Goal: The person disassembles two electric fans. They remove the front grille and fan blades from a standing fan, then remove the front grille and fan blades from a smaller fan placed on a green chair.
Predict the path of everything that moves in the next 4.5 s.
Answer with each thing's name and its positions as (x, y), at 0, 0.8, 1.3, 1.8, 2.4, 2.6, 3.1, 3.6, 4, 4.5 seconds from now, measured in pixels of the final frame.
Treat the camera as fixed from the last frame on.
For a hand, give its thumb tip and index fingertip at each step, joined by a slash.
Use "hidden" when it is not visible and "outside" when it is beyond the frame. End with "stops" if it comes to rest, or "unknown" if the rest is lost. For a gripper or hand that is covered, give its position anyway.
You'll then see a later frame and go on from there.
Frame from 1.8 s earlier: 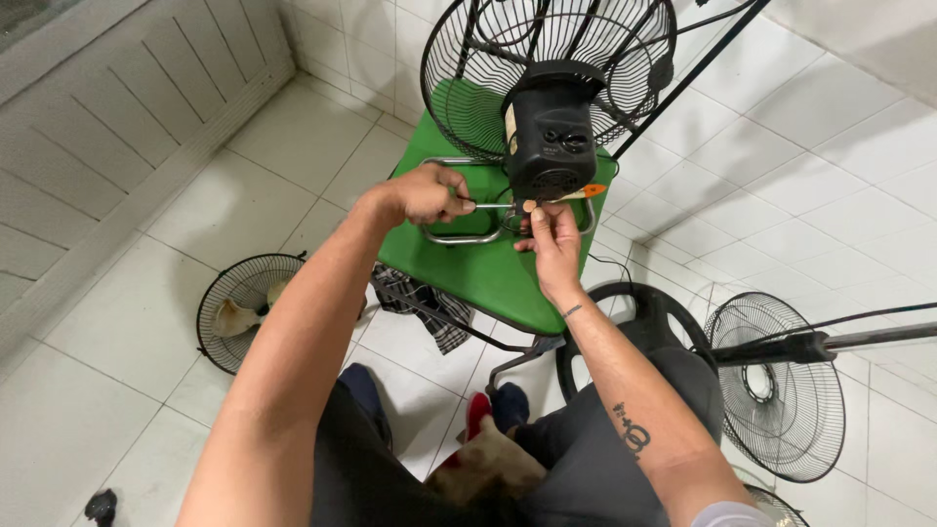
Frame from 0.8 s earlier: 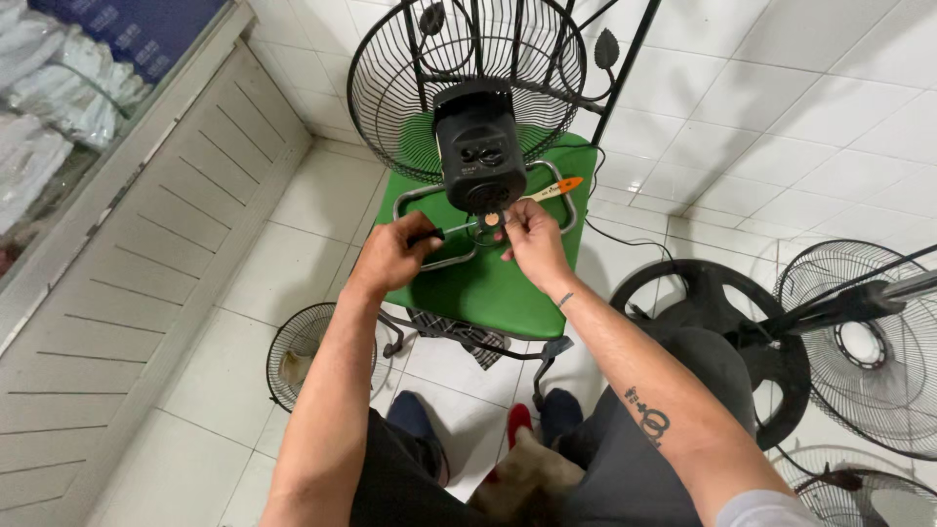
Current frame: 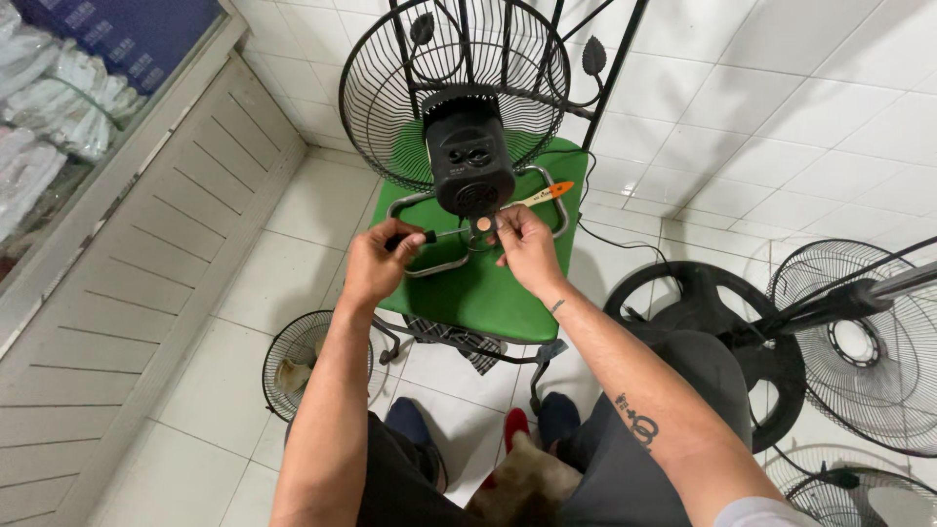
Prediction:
left hand: (420, 237)/(414, 236) (426, 239)/(417, 246) (433, 247)/(419, 233) (437, 241)/(422, 230) (435, 244)/(426, 243) (439, 244)/(429, 243) (430, 245)/(419, 230) (440, 233)/(435, 246) (435, 252)/(425, 237) (438, 238)/(433, 243)

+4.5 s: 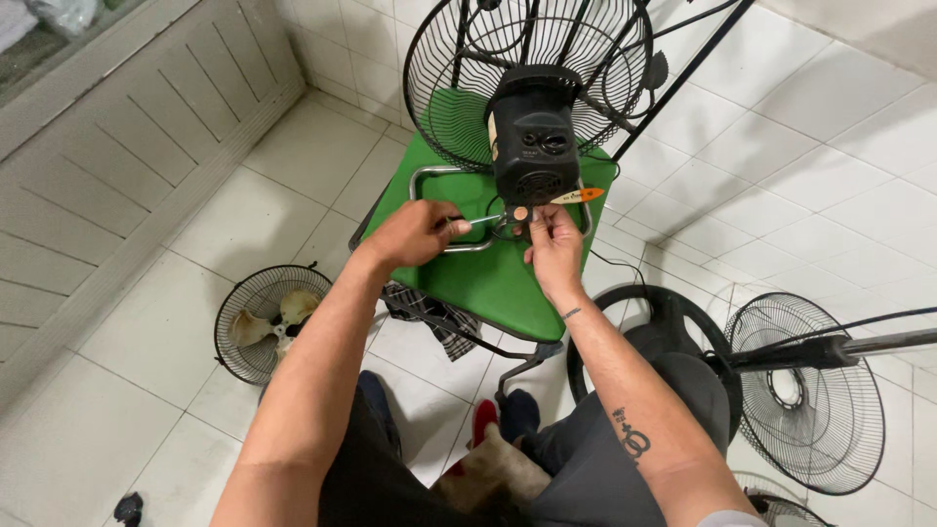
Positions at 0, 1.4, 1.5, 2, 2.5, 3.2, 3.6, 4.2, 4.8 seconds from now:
black-handled screwdriver: (466, 224) (466, 224) (469, 224) (470, 216) (470, 226) (474, 230) (470, 234) (460, 208) (483, 208)
left hand: (467, 222)/(458, 225) (473, 215)/(461, 221) (474, 239)/(460, 218) (471, 228)/(457, 215) (476, 250)/(460, 220) (479, 226)/(463, 240) (478, 242)/(461, 243) (487, 219)/(480, 211) (506, 222)/(497, 198)
right hand: (534, 212)/(529, 214) (536, 216)/(531, 215) (536, 216)/(531, 215) (537, 216)/(531, 216) (538, 218)/(533, 216) (537, 220)/(535, 214) (534, 219)/(537, 216) (565, 203)/(552, 206) (567, 214)/(557, 214)

